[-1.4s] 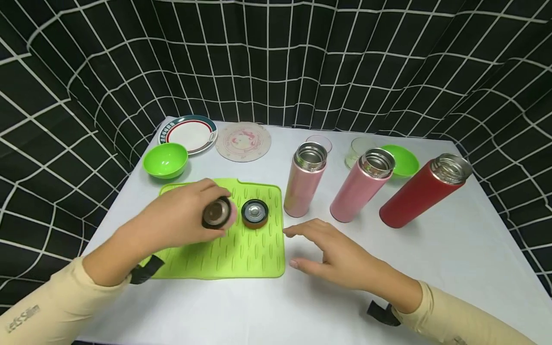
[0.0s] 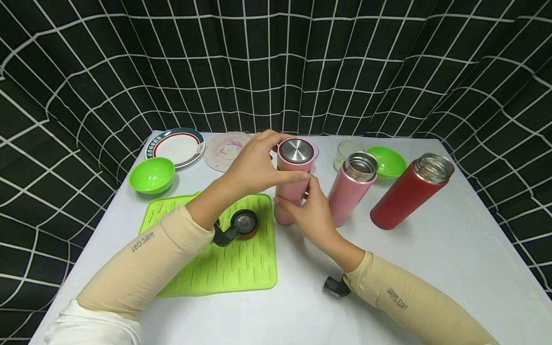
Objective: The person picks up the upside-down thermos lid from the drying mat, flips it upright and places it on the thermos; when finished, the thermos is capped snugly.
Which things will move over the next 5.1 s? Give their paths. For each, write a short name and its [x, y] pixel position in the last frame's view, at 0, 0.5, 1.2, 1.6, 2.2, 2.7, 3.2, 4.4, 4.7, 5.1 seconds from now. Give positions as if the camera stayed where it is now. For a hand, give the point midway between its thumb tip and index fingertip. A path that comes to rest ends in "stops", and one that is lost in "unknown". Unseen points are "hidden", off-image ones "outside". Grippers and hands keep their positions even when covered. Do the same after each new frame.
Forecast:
left hand: [306, 158] [306, 158] [300, 158] [293, 153] [301, 159] stops

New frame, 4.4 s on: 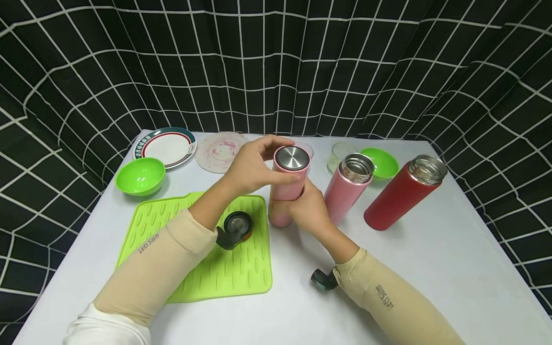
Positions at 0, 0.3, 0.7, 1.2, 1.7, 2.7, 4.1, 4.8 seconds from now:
pink thermos lid with steel top: hidden hidden hidden hidden hidden [197, 224] [299, 231] [306, 213]
pink thermos: [347, 190] [347, 190] [347, 190] [347, 190] [347, 190] [347, 190] [347, 190] [339, 211]
left hand: [300, 161] [301, 160] [299, 160] [301, 160] [300, 161] [203, 227] [305, 235] [314, 219]
right hand: [284, 194] [284, 193] [282, 193] [283, 194] [283, 195] [298, 233] [327, 224] [326, 221]

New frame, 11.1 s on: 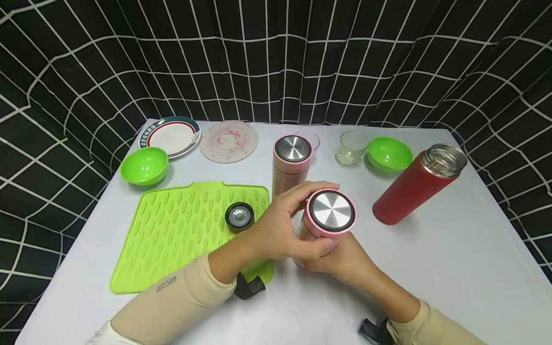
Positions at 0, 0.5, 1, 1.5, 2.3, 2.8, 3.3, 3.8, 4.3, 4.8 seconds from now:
pink thermos lid with steel top: [330, 214] [328, 214] [328, 215] [329, 215] [326, 213] [322, 211] [364, 179] [364, 154] stops
red thermos lid with steel top: [240, 217] [240, 217] [240, 217] [240, 217] [240, 217] [240, 217] [240, 217] [241, 217] [237, 211] [281, 248]
pink thermos: [314, 238] [312, 237] [312, 238] [312, 244] [311, 237] [309, 241] [343, 208] [346, 186] [346, 186] [342, 189]
left hand: [340, 216] [342, 218] [338, 218] [338, 215] [338, 214] [334, 213] [272, 205] [247, 220] [244, 218] [286, 249]
right hand: [307, 249] [307, 247] [306, 251] [307, 251] [307, 251] [305, 250] [337, 216] [340, 191] [346, 195] [306, 251]

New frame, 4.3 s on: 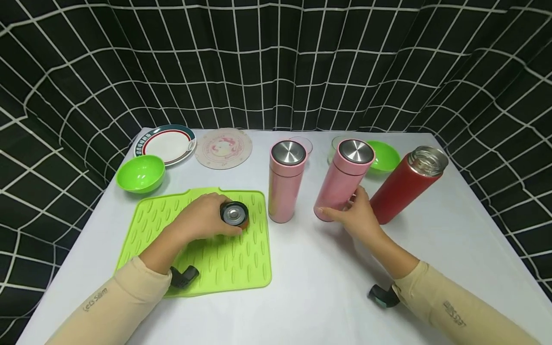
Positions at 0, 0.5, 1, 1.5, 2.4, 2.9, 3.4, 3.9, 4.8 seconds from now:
red thermos lid with steel top: [235, 215] [280, 247] [288, 236] [288, 232] [268, 214] [274, 206] [321, 214] [330, 217] [326, 217]
red thermos: [406, 186] [406, 186] [406, 186] [406, 186] [401, 185] [361, 225] [315, 244] stops
left hand: [242, 222] [284, 248] [296, 241] [299, 238] [280, 220] [289, 212] [333, 219] [342, 224] [338, 219]
right hand: [339, 197] [303, 250] [295, 240] [307, 229] [397, 185] [349, 228] [306, 253] [305, 252] [302, 255]

